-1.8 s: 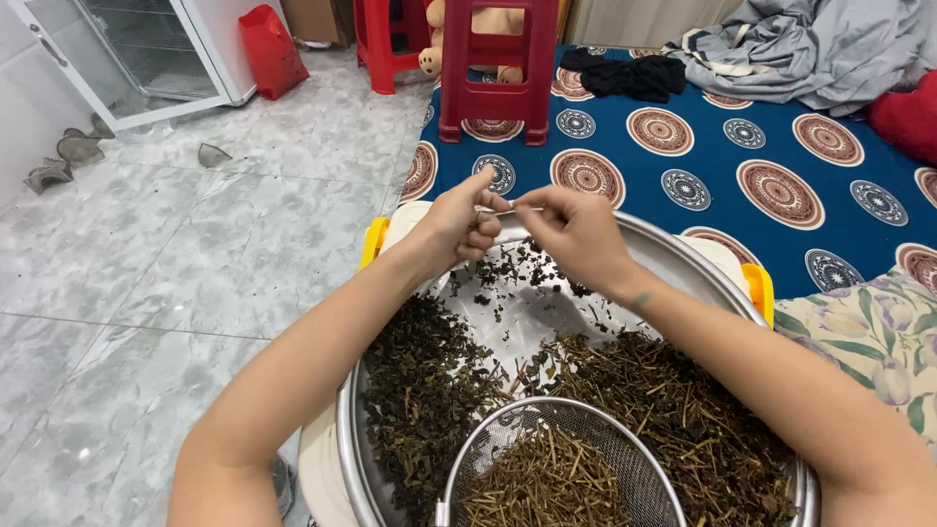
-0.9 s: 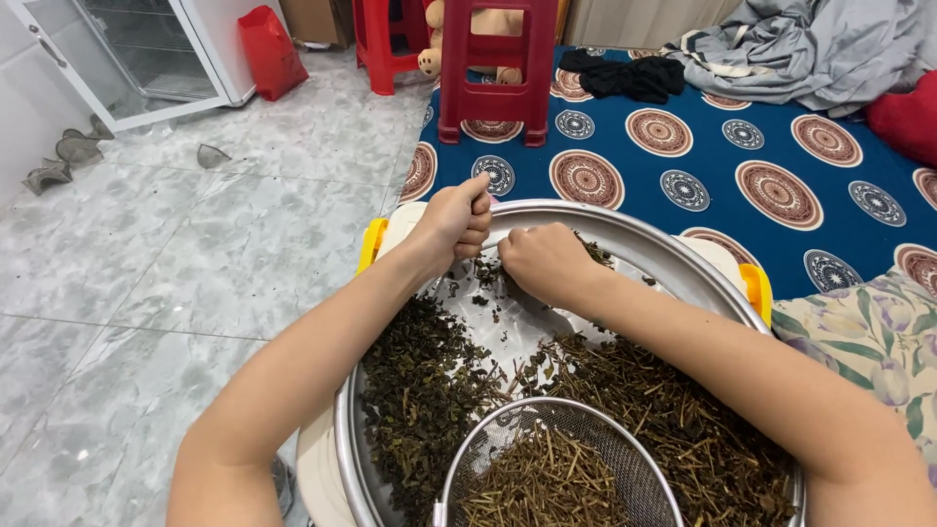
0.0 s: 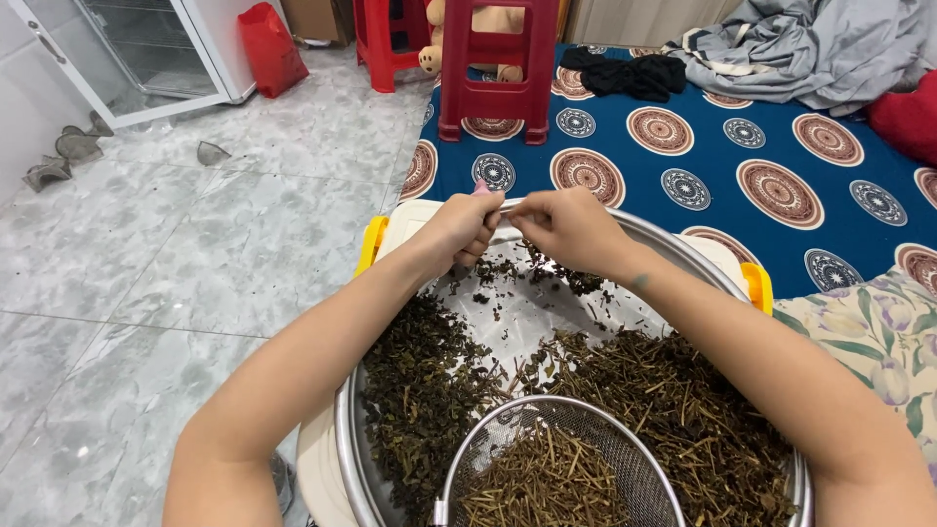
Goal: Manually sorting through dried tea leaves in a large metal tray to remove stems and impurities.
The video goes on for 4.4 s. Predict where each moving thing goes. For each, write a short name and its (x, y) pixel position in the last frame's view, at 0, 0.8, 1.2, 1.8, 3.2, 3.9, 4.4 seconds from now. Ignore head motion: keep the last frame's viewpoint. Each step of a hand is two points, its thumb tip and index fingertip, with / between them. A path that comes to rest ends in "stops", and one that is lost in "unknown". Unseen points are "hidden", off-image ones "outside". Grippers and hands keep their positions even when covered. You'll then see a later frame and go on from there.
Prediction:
bunch of thin tea stems: (501, 214) (506, 214) (495, 232) (504, 246) (510, 219) (506, 220) (502, 221)
left hand: (511, 200)/(496, 224) (517, 198)/(505, 233) (494, 200)/(479, 229) (478, 257)/(477, 268) (513, 227)/(518, 231) (512, 253)/(511, 259) (504, 217)/(496, 224)
right hand: (518, 229)/(512, 222) (512, 226)/(523, 220) (504, 259)/(498, 248) (525, 253)/(529, 256) (515, 219)/(526, 233) (552, 177)/(547, 189) (558, 187)/(545, 197)

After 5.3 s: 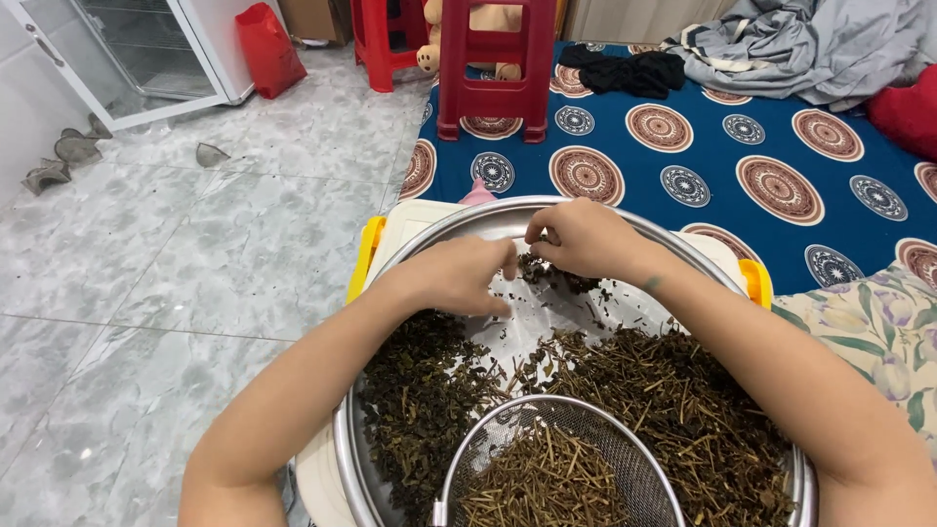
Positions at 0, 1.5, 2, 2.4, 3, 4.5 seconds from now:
small clump of dried tea leaves: (564, 274) (564, 274) (564, 274) (564, 274) (553, 265) (580, 255)
loose tea leaf fragments: (496, 282) (496, 282) (496, 282) (496, 282) (496, 282) (475, 303)
bunch of thin tea stems: hidden hidden (502, 239) (494, 223) (480, 198) (477, 184)
left hand: (505, 312)/(503, 280) (486, 245)/(486, 245) (492, 245)/(496, 232) (517, 267)/(515, 258) (477, 207)/(472, 202) (478, 194)/(471, 189)
right hand: (538, 247)/(534, 243) (515, 268)/(517, 261) (512, 254)/(526, 256) (557, 188)/(562, 196) (547, 263)/(568, 281) (485, 261)/(495, 264)

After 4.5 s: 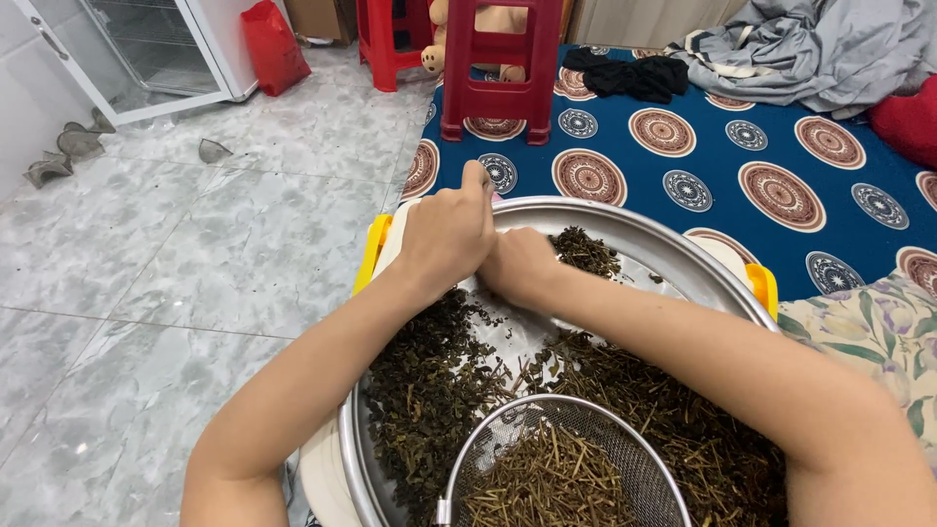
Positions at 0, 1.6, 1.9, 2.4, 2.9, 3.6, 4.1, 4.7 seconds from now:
loose tea leaf fragments: (483, 300) (473, 321) (464, 322) hidden hidden hidden hidden hidden
bunch of thin tea stems: (486, 181) (492, 182) (496, 184) (545, 219) hidden hidden hidden hidden
left hand: (487, 192)/(479, 187) (494, 189)/(487, 184) (497, 187)/(491, 185) (560, 226)/(556, 239) (609, 462)/(626, 467) (571, 307)/(622, 308) (530, 226)/(538, 217) (520, 232)/(530, 240)
right hand: (491, 260)/(501, 262) (508, 285)/(515, 288) (491, 308)/(494, 306) (529, 508)/(500, 458) (407, 513)/(371, 450) (591, 245)/(609, 246) (570, 235)/(571, 217) (563, 248)/(559, 243)

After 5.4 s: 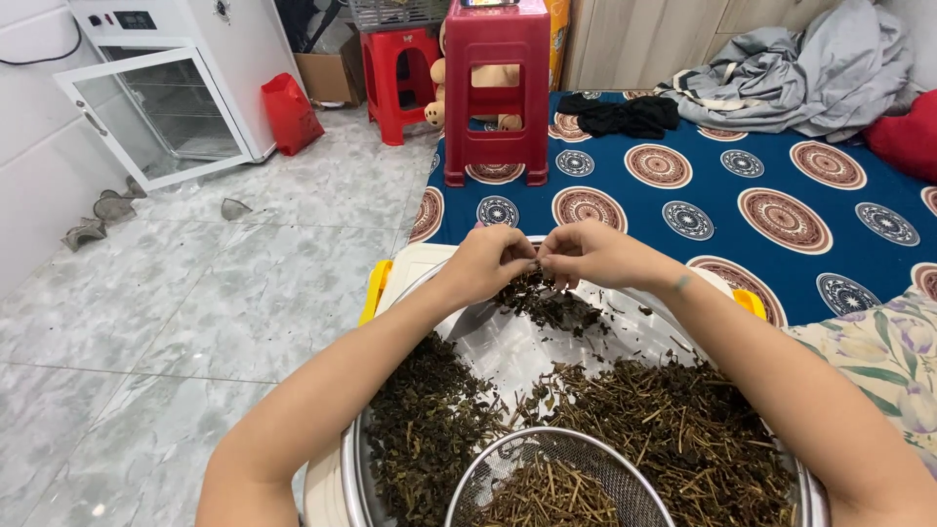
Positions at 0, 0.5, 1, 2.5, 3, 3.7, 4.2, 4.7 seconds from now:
small handful of tea stems: (536, 259) (536, 257) (538, 259) (516, 257) stops
left hand: (528, 263)/(532, 255) (531, 265)/(533, 258) (534, 262)/(536, 258) (513, 217)/(535, 265) (520, 228)/(524, 256) (526, 234)/(527, 260) (521, 242)/(531, 243) (532, 250)/(533, 255)
right hand: (545, 263)/(543, 269) (557, 250)/(546, 254) (544, 254)/(532, 262) (527, 258)/(514, 248) (555, 278)/(548, 278) (541, 257)/(553, 267) (548, 216)/(549, 234) (551, 266)/(546, 274)

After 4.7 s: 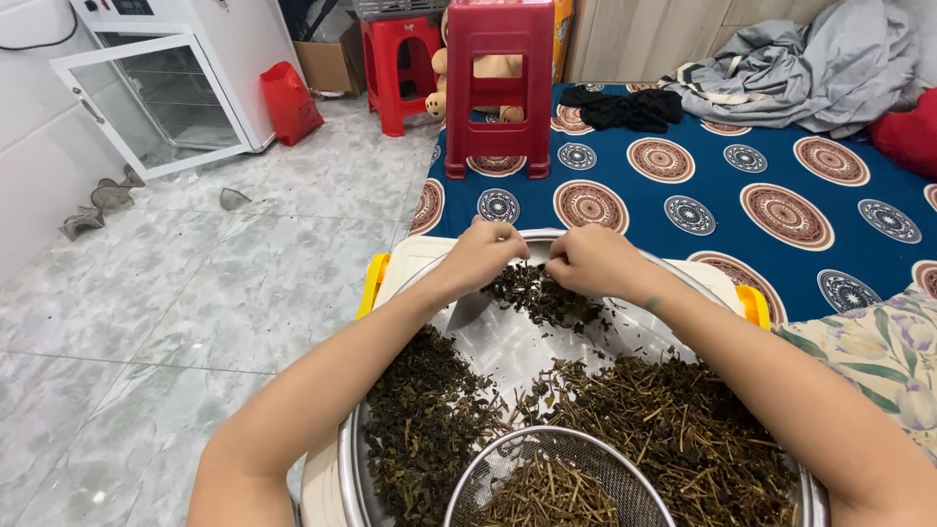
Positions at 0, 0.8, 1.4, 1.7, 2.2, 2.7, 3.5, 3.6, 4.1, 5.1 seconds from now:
small handful of tea stems: (517, 249) (524, 249) (490, 215) (494, 219) (511, 239) (519, 240) (532, 242) stops
left hand: (533, 246)/(534, 252) (523, 251)/(527, 251) (497, 216)/(502, 219) (501, 222)/(506, 225) (523, 245)/(527, 246) (532, 278)/(527, 279) (533, 249)/(536, 254) (539, 251)/(537, 255) (530, 287)/(531, 286) (536, 244)/(532, 238)
right hand: (552, 262)/(547, 271) (536, 254)/(543, 259) (471, 343)/(461, 339) (476, 345)/(472, 344) (559, 215)/(549, 219) (564, 216)/(548, 218) (535, 245)/(534, 242) (537, 234)/(538, 240) (565, 223)/(564, 233) (545, 236)/(538, 246)

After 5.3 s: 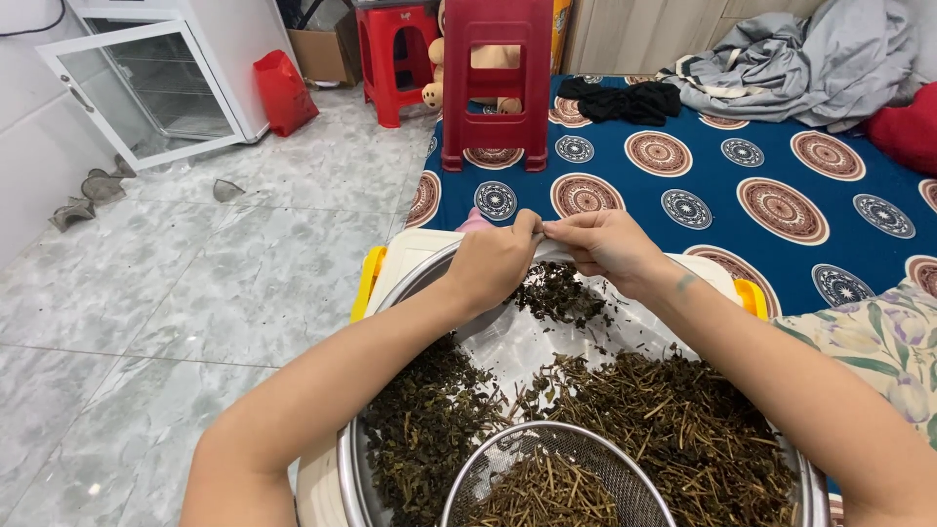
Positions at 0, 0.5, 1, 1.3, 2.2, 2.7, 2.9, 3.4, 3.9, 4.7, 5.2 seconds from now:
small handful of tea stems: (536, 230) (493, 223) (511, 242) (515, 253) (519, 254) (523, 257) (524, 259) (528, 262) (524, 250) stops
left hand: (536, 235)/(531, 230) (494, 215)/(490, 216) (519, 252)/(524, 260) (510, 258)/(518, 255) (517, 262)/(513, 261) (516, 267)/(513, 268) (521, 271)/(514, 271) (520, 269)/(512, 268) (527, 251)/(529, 255) (515, 248)/(520, 249) (524, 249)/(531, 250)
right hand: (547, 226)/(544, 235) (550, 217)/(548, 231) (535, 281)/(530, 278) (546, 281)/(545, 281) (561, 230)/(549, 238) (544, 278)/(541, 275) (546, 277)/(546, 280) (541, 274)/(541, 271) (546, 270)/(534, 261) (538, 276)/(536, 270) (544, 255)/(540, 260)

